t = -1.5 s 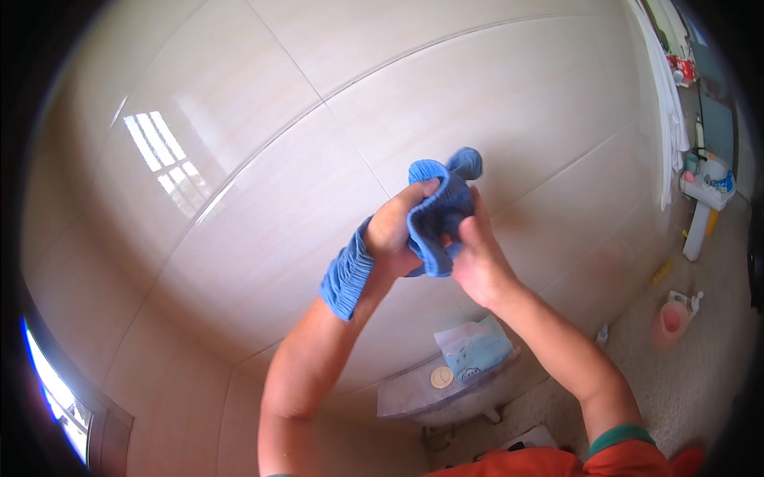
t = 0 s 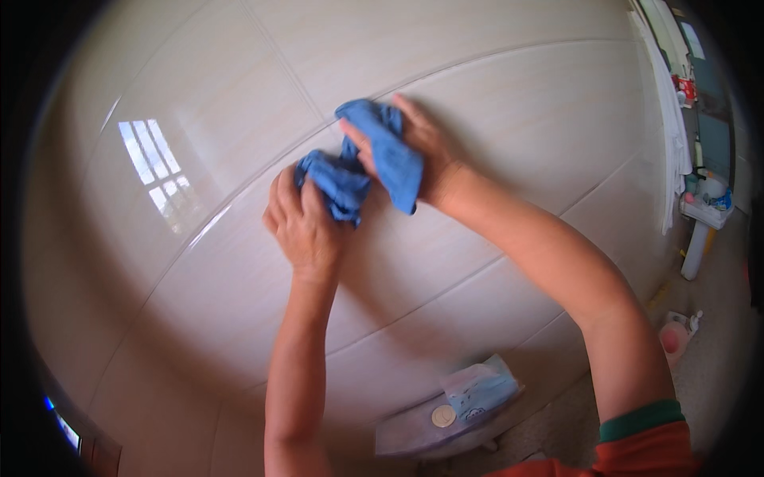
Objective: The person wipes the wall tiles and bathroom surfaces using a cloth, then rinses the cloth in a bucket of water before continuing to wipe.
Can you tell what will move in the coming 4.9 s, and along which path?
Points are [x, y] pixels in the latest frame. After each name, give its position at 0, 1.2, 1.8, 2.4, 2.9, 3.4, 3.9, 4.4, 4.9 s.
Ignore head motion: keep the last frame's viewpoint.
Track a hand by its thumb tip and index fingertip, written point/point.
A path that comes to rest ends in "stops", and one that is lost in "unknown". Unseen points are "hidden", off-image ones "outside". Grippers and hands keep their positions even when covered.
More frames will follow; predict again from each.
blue cleaning cloth: [356, 165] [429, 134] [556, 78] [480, 122] [235, 216] [176, 307] [344, 183] [184, 262] [187, 337]
left hand: [337, 195]/[311, 171] [389, 179]/[391, 153] [543, 86]/[544, 71] [453, 157]/[454, 143] [214, 257]/[201, 241] [190, 330]/[187, 325] [323, 232]/[315, 228] [199, 299]/[194, 292] [215, 352]/[192, 362]
right hand: [364, 150]/[347, 124] [421, 108]/[410, 93] [550, 55]/[560, 40] [472, 108]/[470, 73] [253, 233]/[227, 220] [177, 305]/[168, 301] [371, 135]/[339, 106] [183, 262]/[159, 259] [180, 343]/[170, 336]

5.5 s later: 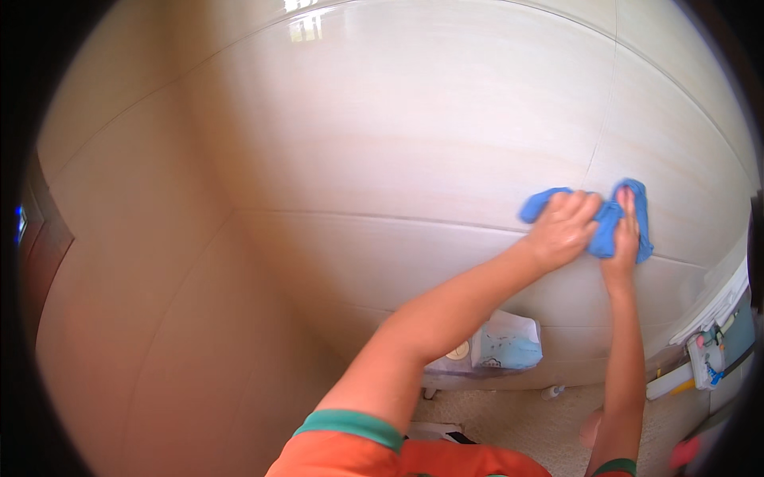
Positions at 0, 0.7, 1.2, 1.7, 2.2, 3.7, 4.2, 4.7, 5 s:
blue cleaning cloth: [603, 223] [657, 159] [475, 148] [594, 195] [501, 208] [382, 13] [266, 166] [387, 222] [411, 221]
left hand: [590, 235]/[592, 226] [513, 203]/[527, 155] [341, 177]/[306, 143] [305, 227]/[271, 207] [336, 240]/[290, 213] [333, 254]/[281, 221] [325, 284]/[292, 261] [290, 349]/[273, 333] [292, 375]/[277, 361]
right hand: [614, 221]/[620, 195] [658, 153]/[685, 128] [411, 192]/[389, 147] [579, 173]/[568, 151] [456, 214]/[434, 203] [347, 3]/outside [246, 192]/[235, 185] [375, 230]/[359, 222] [396, 229]/[381, 220]

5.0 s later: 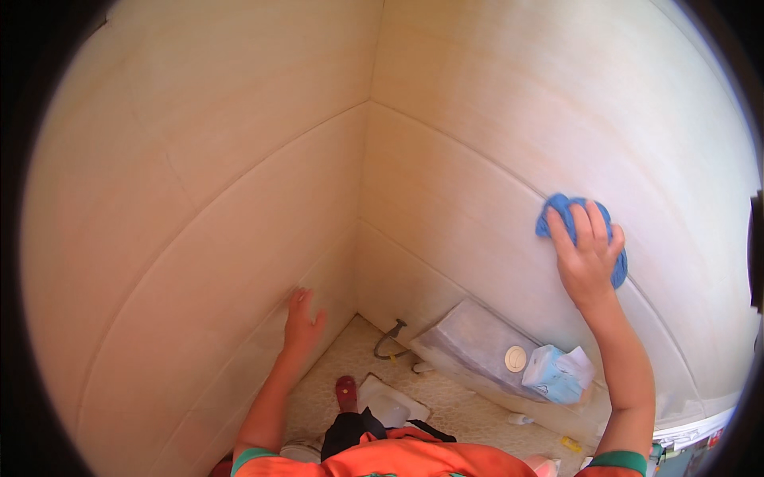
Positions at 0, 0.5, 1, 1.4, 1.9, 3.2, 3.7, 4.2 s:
blue cleaning cloth: [581, 234] [423, 133] [613, 281] [664, 341] [550, 188] [671, 323] [677, 335] [677, 336]
left hand: [322, 311]/[311, 289] [325, 313]/[317, 293] [370, 287]/[371, 265] [392, 283]/[394, 258] [422, 283]/[431, 258] [604, 260]/[646, 239] [610, 272]/[650, 231] unknown
right hand: [559, 230]/[553, 213] [380, 130]/[379, 113] [600, 279]/[600, 269] [655, 333]/[658, 328] [520, 169]/[519, 154] [662, 315]/[683, 316] [669, 313]/[698, 326] [669, 315]/[697, 326]

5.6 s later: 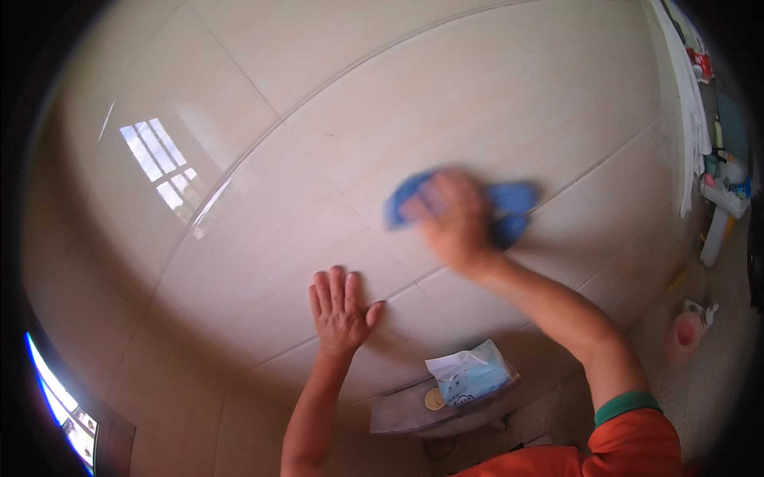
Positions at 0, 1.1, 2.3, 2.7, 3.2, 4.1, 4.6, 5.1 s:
blue cleaning cloth: [466, 205] [264, 235] outside [145, 153] [258, 337] [361, 335] [378, 358] [341, 405]
left hand: [380, 303]/[347, 272] [318, 317]/[289, 298] [289, 340]/[256, 333] [297, 347]/[261, 345] [361, 407]/[339, 405] [400, 472]/[389, 470] [404, 447]/[395, 442] [329, 409]/[331, 396]
right hand: [427, 214]/[420, 201] [256, 268]/[235, 268] [223, 3]/outside [119, 203]/[104, 198] [257, 355]/[247, 357] [367, 349]/[356, 358] [380, 371]/[368, 375] [352, 393]/[335, 390]

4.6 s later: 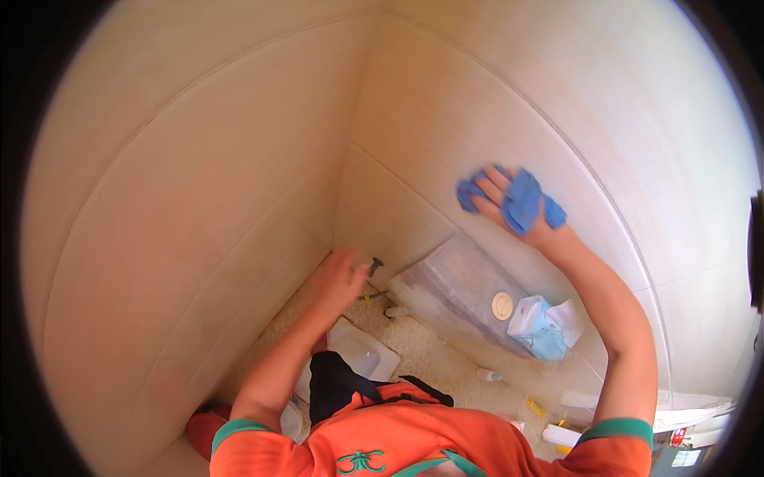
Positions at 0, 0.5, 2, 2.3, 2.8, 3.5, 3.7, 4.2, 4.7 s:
blue cleaning cloth: [513, 199] [420, 179] [477, 203] [396, 186] [381, 169] [403, 16] [374, 84] [368, 141] [395, 44]
left hand: [367, 270]/[360, 251] [414, 170]/[415, 152] [485, 192]/[463, 196] [400, 176]/[401, 191] [380, 157]/[377, 172] [429, 3]/outside [385, 92]/[370, 81] [379, 131]/[365, 131] [403, 52]/[399, 21]
right hand: [492, 205]/[478, 192] [474, 199]/[462, 169] [671, 226]/[672, 195] [669, 222]/[669, 191] [675, 227]/[675, 196] [676, 230]/[676, 200] [678, 234]/[679, 207] [677, 228]/[674, 198] [676, 231]/[675, 202]

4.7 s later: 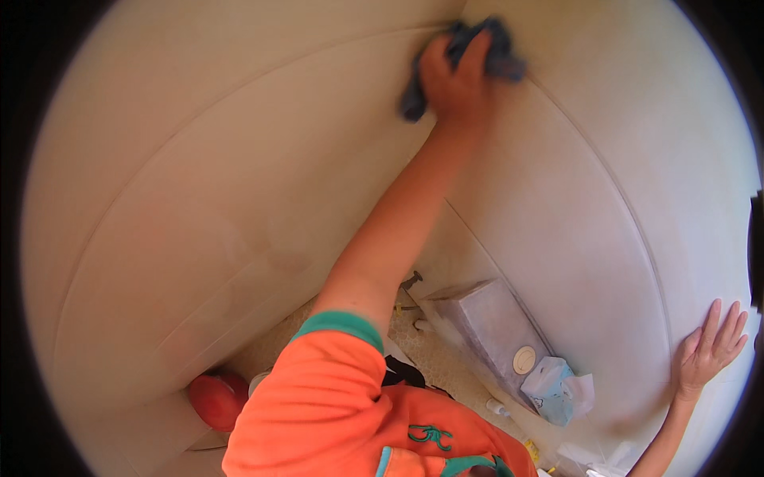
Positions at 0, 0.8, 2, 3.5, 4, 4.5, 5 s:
blue cleaning cloth: [463, 60] [469, 222] [662, 377] [652, 432] [656, 395] [652, 449] [651, 433]
left hand: [472, 70]/[468, 35] [471, 215]/[460, 208] [654, 384]/[663, 391] [650, 430]/[659, 432] [653, 388]/[669, 395] [649, 448]/[659, 448] [650, 425]/[661, 431]
right hand: [713, 324]/[720, 294] [709, 321]/[719, 293] [616, 442]/[631, 436] [625, 448]/[634, 449] outside outside outside

